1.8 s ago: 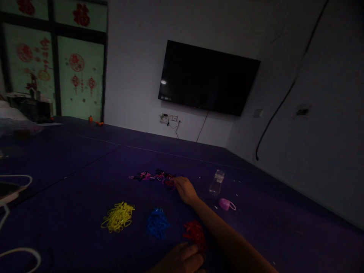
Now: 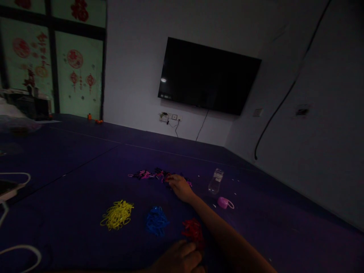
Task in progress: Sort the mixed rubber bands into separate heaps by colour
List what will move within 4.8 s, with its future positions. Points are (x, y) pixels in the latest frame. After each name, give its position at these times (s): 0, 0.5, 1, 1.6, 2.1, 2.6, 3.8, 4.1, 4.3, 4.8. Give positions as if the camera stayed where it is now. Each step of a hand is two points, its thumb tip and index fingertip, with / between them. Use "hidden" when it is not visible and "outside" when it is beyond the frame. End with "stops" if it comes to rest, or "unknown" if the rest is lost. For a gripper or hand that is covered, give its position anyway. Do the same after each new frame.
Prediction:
pile of mixed pink and black rubber bands: (158, 175) (158, 175) (158, 175) (158, 175) (158, 175) (158, 175) (158, 175) (158, 175) (158, 175) (168, 180)
red rubber band: hidden hidden hidden hidden (170, 180) (184, 197) hidden hidden hidden hidden
left hand: outside/(201, 266) outside/(200, 272) outside/(207, 271) outside/(207, 272) outside/(209, 271) outside/(210, 271) unknown
right hand: (170, 183)/(164, 183) (169, 185)/(164, 184) (173, 179)/(168, 180) (172, 185)/(169, 189) (172, 185)/(169, 189) (186, 194)/(184, 202) (197, 199)/(199, 214) (199, 196)/(201, 212) (201, 195)/(198, 203) (181, 178)/(181, 175)

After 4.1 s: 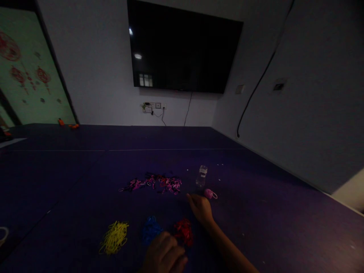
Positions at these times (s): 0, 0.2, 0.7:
right hand: (187, 196)/(191, 207) (189, 194)/(188, 199) (170, 178)/(171, 173)

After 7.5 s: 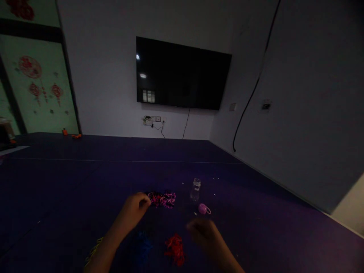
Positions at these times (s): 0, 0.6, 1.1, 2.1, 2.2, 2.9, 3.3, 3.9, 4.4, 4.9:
pile of mixed pink and black rubber bands: (162, 199) (158, 201) (157, 202) (161, 206) (161, 206) (159, 211) (156, 219) stops
red rubber band: hidden hidden hidden hidden hidden (164, 193) (166, 193) (175, 230) hidden hidden
red rubber band: hidden hidden hidden hidden hidden hidden (156, 192) (158, 192) (162, 190) (164, 190)
left hand: (149, 204)/(151, 209) (153, 200)/(158, 202) (146, 201)/(152, 204) (151, 202)/(156, 205) (151, 200)/(155, 204) (153, 198)/(157, 201) (154, 195)/(156, 198) (156, 193)/(159, 191) (160, 191)/(163, 191) (159, 190)/(164, 191)
right hand: (190, 228)/(192, 239) (165, 203)/(158, 206) unknown

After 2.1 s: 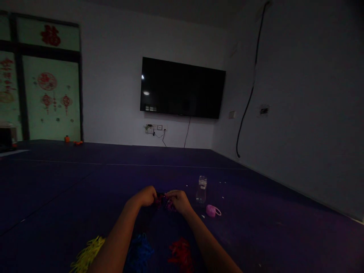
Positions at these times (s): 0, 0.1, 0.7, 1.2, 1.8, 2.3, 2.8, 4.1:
red rubber band: hidden hidden (166, 194) (168, 194) (180, 230) hidden hidden hidden
red rubber band: hidden hidden hidden (157, 191) (160, 189) (165, 185) (167, 184) (167, 180)
left hand: (151, 203)/(157, 208) (151, 201)/(156, 206) (154, 198)/(158, 202) (155, 193)/(158, 197) (158, 190)/(161, 189) (163, 185)/(166, 187) stops
right hand: (172, 200)/(163, 199) (172, 197)/(164, 198) (167, 197)/(164, 196) (171, 195)/(166, 190) (179, 232)/(173, 226) (175, 218)/(172, 213) (168, 188)/(170, 195) (165, 180)/(163, 189)

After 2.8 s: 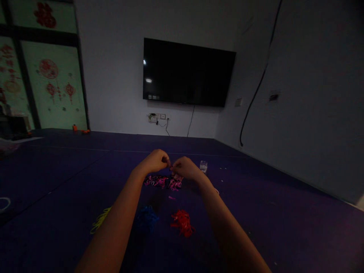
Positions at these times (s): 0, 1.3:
right hand: (171, 170)/(173, 176) (168, 163)/(167, 171)

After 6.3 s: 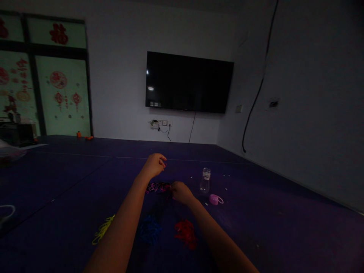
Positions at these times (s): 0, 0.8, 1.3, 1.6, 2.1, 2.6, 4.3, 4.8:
red rubber band: (164, 165) (171, 168) (173, 171) (176, 182) (183, 222) hidden hidden hidden
left hand: (160, 167)/(166, 163) (169, 169)/(172, 167) (170, 174)/(175, 173) (170, 185)/(177, 185) (165, 192)/(171, 197) (168, 198)/(167, 196) (163, 192)/(161, 193) (158, 188)/(163, 191)
right hand: (174, 193)/(168, 193) (172, 170)/(171, 170) (173, 174)/(173, 174) (178, 185)/(176, 185) (184, 222)/(182, 219) (179, 198)/(174, 200) (177, 190)/(169, 190) unknown

